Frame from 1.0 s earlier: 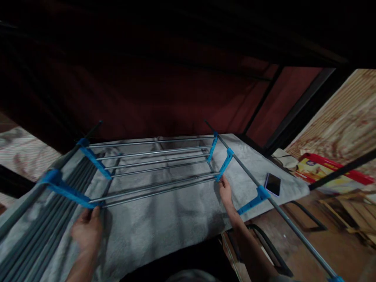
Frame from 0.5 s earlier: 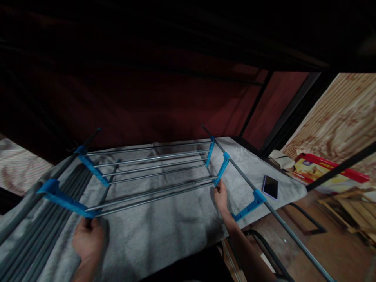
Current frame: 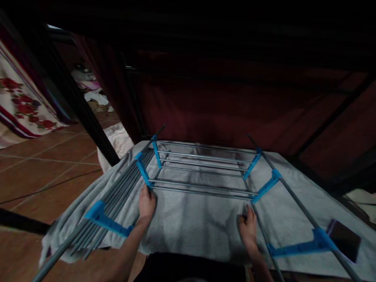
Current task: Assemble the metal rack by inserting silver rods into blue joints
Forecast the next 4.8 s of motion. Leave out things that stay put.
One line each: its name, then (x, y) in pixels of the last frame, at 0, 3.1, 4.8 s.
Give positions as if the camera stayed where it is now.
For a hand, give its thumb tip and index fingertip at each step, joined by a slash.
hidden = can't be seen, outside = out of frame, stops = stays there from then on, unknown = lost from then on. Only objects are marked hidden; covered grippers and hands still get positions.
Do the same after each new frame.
right hand: (243, 216)/(246, 206) (227, 221)/(229, 210) (227, 216)/(229, 206)

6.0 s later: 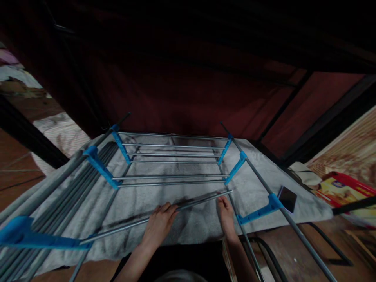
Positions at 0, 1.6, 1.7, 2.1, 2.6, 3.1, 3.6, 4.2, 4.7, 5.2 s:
silver metal rod: (170, 211) (177, 220) (178, 220) (177, 218) (170, 214) (173, 210) (175, 207) (173, 202) (171, 201) (173, 197)
left hand: (175, 211)/(179, 207) (177, 224)/(179, 223) (176, 224)/(179, 224) (175, 225)/(179, 222) (178, 216)/(181, 212) (173, 211)/(175, 207) (175, 211)/(176, 206) (165, 207)/(167, 203) (167, 208)/(169, 200) (170, 204)/(170, 198)
right hand: (219, 201)/(218, 198) (226, 206)/(224, 204) (226, 205)/(224, 205) (226, 205)/(225, 204) (224, 200)/(223, 199) (226, 195)/(226, 195) (228, 189)/(229, 194) (234, 183)/(235, 181) (236, 179)/(237, 181) (233, 172)/(233, 172)

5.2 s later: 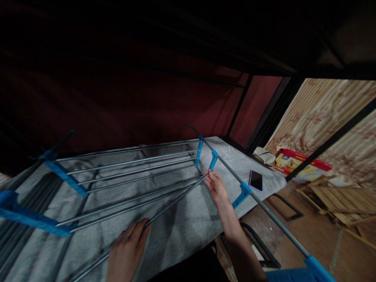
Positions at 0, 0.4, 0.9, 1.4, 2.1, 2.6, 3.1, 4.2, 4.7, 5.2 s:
silver metal rod: (151, 220) (152, 218) (151, 219) (153, 217) (164, 228) (160, 240) (164, 241) (161, 249) stops
left hand: (148, 230)/(148, 221) (150, 227)/(149, 218) (152, 224)/(151, 219) (154, 222)/(154, 217) (160, 238)/(163, 230) (159, 248)/(162, 243) (158, 254)/(162, 248) (154, 262)/(161, 254) (158, 260)/(162, 252) (157, 262)/(163, 245)
right hand: (209, 173)/(210, 172) (208, 171)/(209, 172) (211, 175)/(210, 173) (210, 174)/(210, 172) (215, 187)/(215, 186) unknown

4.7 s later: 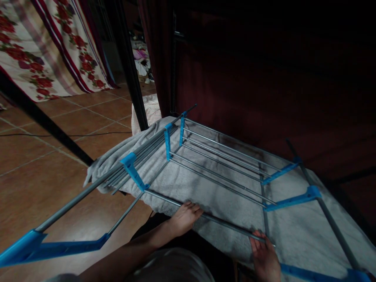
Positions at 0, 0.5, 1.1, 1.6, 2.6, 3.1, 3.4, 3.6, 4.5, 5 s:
silver metal rod: (203, 214) (202, 212) (198, 210) (198, 209) (211, 207) (216, 203) (223, 202) (218, 196) (221, 183) (223, 179)
left hand: (198, 217)/(201, 216) (199, 218)/(207, 213) stops

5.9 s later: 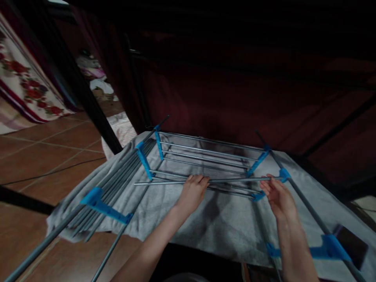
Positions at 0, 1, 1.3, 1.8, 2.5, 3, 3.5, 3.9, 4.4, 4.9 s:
silver metal rod: (204, 181) (204, 176) (204, 175) (205, 173) (205, 169) (207, 167) (208, 166) (207, 165) (207, 163) (205, 166)
left hand: (207, 184)/(210, 180) (206, 180)/(210, 176) (207, 179)/(211, 175) (205, 177)/(209, 173) (205, 175)/(208, 170) (205, 172)/(207, 167) (201, 170)/(210, 164) (200, 169)/(209, 162) (204, 169)/(213, 161) (199, 172)/(209, 164)
right hand: (270, 179)/(270, 178) (268, 187)/(268, 186) (270, 189)/(270, 187) (268, 188)/(268, 186) (270, 184)/(270, 186) (272, 176)/(270, 179) (273, 173)/(270, 175) (275, 174)/(269, 177) (278, 178)/(282, 172) (278, 177)/(283, 170)

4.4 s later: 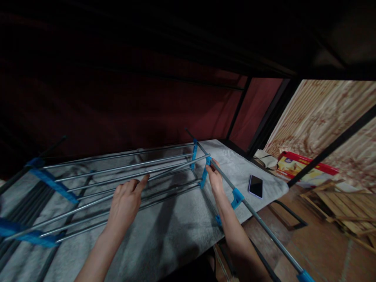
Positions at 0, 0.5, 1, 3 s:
left hand: (136, 191)/(147, 177) (130, 198)/(143, 183) (130, 194)/(144, 179) unknown
right hand: (207, 167)/(209, 160) (207, 166)/(209, 159) (207, 166)/(208, 159) (175, 179)/(167, 174)

